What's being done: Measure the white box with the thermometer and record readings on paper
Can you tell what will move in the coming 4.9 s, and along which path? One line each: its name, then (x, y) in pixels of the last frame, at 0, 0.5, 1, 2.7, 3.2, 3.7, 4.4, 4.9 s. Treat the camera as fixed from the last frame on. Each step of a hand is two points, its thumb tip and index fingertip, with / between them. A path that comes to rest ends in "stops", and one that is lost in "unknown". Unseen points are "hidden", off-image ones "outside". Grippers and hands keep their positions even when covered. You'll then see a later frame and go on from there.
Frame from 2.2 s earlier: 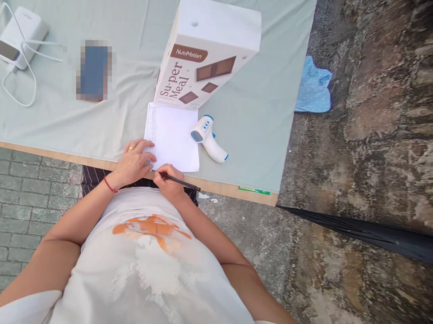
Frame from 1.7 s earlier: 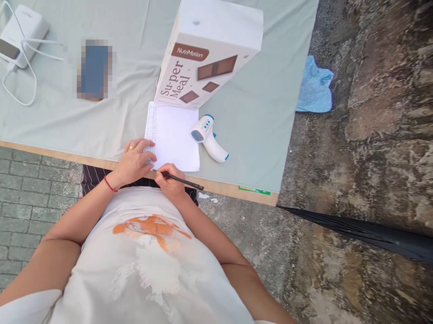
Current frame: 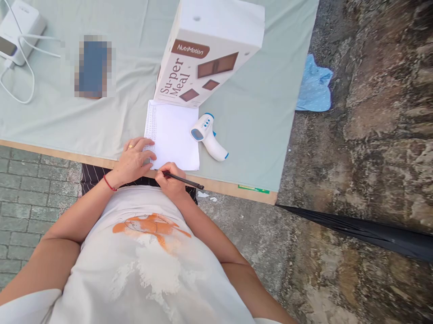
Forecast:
white Super Meal box: (206, 50) (206, 50) (200, 41) hidden (190, 3) (181, 6) (178, 4) (174, 7)
white and blue infrared thermometer: (209, 137) (209, 137) (199, 130) (208, 126) (208, 126) (231, 103) (204, 25) (198, 25)
black pen: (183, 180) (218, 160) (214, 142) (161, 112) (158, 124) (158, 118) stops
left hand: (150, 162)/(153, 162) (148, 135)/(151, 123) (166, 88)/(169, 57) unknown
right hand: (159, 171)/(160, 174) (206, 137)/(200, 133) (191, 141)/(204, 125) (165, 108)/(161, 110) (172, 126)/(171, 119) (216, 119)/(216, 119) (198, 40)/(193, 54) (191, 39)/(189, 52)

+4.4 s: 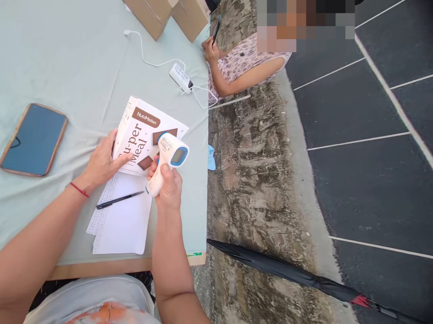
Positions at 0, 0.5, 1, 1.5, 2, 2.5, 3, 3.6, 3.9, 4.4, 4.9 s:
white and blue infrared thermometer: (167, 160) (164, 162) (176, 182) (166, 195) (169, 204) stops
black pen: (120, 200) (120, 200) (120, 200) (120, 200) (137, 200) (153, 188) (148, 198) stops
left hand: (134, 155)/(126, 134) (136, 164)/(124, 137) (134, 162)/(120, 131) (124, 159)/(114, 140) (119, 172)/(116, 175) (112, 174)/(113, 177) (113, 178)/(114, 178) stops
right hand: (161, 162)/(155, 159) (156, 162)/(152, 159) (160, 187)/(160, 184) (158, 202)/(166, 191) (146, 200)/(143, 199) (128, 183)/(131, 184) (128, 186)/(128, 190) stops

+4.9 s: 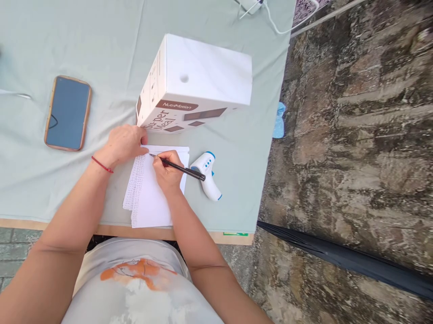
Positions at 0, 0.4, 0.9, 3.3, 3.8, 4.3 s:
white Super Meal box: (191, 85) (191, 85) (191, 85) (179, 83) (176, 79) (173, 76)
white and blue infrared thermometer: (206, 176) (206, 176) (206, 176) (208, 110) (210, 111) (217, 144)
black pen: (180, 167) (180, 167) (180, 168) (148, 175) stops
left hand: (141, 150)/(141, 147) (141, 151)/(141, 147) (141, 151)/(141, 147) (149, 114)/(144, 91) unknown
right hand: (157, 156)/(157, 161) (157, 155)/(158, 160) (158, 156)/(159, 161) (196, 113)/(184, 119) (192, 116)/(183, 116) (196, 154)/(193, 145)

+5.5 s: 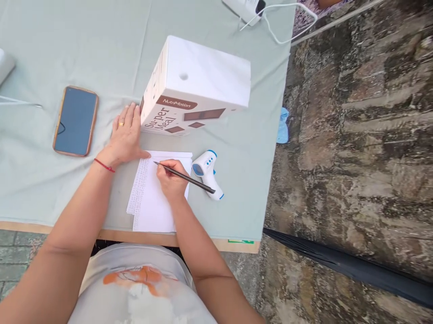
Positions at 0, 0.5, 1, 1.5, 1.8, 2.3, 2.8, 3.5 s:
left hand: (151, 159)/(143, 106) (152, 160)/(145, 106) (151, 161)/(144, 107) (152, 161)/(144, 107) (151, 160)/(144, 106) (151, 161)/(144, 106) (152, 159)/(145, 105) (153, 144)/(145, 101)
right hand: (158, 164)/(158, 165) (156, 164)/(155, 165) (158, 164)/(156, 165) (157, 163)/(156, 165) (158, 164)/(156, 165) (159, 164)/(158, 165) (160, 164)/(158, 166) (170, 164)/(163, 161)

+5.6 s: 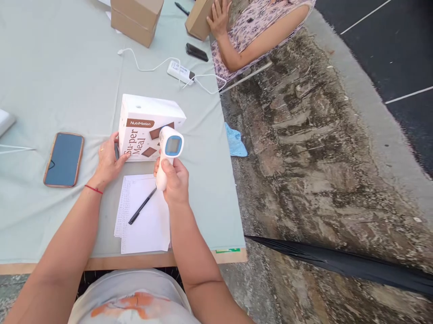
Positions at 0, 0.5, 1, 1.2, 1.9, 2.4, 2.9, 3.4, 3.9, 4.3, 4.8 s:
white and blue infrared thermometer: (168, 153) (176, 182) (174, 187) stops
black pen: (143, 206) (143, 206) (141, 203) (177, 197) (159, 194) (160, 193) (159, 194) (159, 194) (161, 193) (161, 195) (140, 208)
left hand: (130, 154)/(121, 132) (131, 176)/(121, 140) (131, 182)/(121, 142) (133, 184)/(121, 142) (135, 185)/(123, 142) (135, 185)/(123, 143) (135, 185)/(123, 142) (135, 185)/(123, 142) (136, 185)/(123, 142) (135, 180)/(122, 141) (135, 155)/(120, 132)
right hand: (162, 158)/(155, 163) (172, 192)/(180, 182) (160, 195)/(156, 200) (154, 188)/(154, 186) (141, 189)/(140, 190) (142, 189)/(141, 190) (143, 189)/(142, 191) (143, 189)/(143, 191) (145, 188)/(145, 190) (146, 187)/(145, 189) (156, 197)/(145, 187)

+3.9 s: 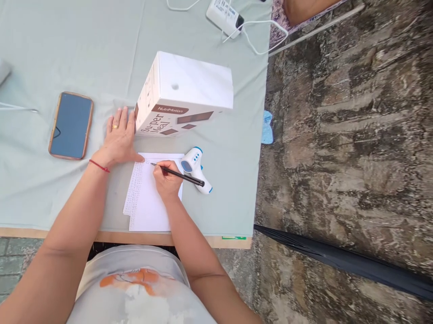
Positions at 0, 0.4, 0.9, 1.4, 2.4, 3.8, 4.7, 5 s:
white Super Meal box: (181, 95) (181, 95) (182, 93) (174, 86) (173, 85) hidden (183, 104) (183, 104)
white and blue infrared thermometer: (196, 169) (196, 169) (196, 169) (199, 157) (174, 139) (196, 172) stops
black pen: (179, 175) (181, 176) (153, 189) (152, 189) (152, 189) (150, 185) (176, 180) (173, 179)
left hand: (146, 162)/(136, 111) (146, 157)/(134, 109) (150, 127)/(133, 96) (139, 114)/(135, 102) (141, 116)/(135, 101) unknown
right hand: (157, 167)/(157, 169) (159, 165)/(157, 168) (168, 177)/(157, 166) (186, 162)/(186, 160) (162, 142)/(161, 145) (160, 174)/(151, 173) (152, 169)/(152, 172) (151, 168)/(150, 171)

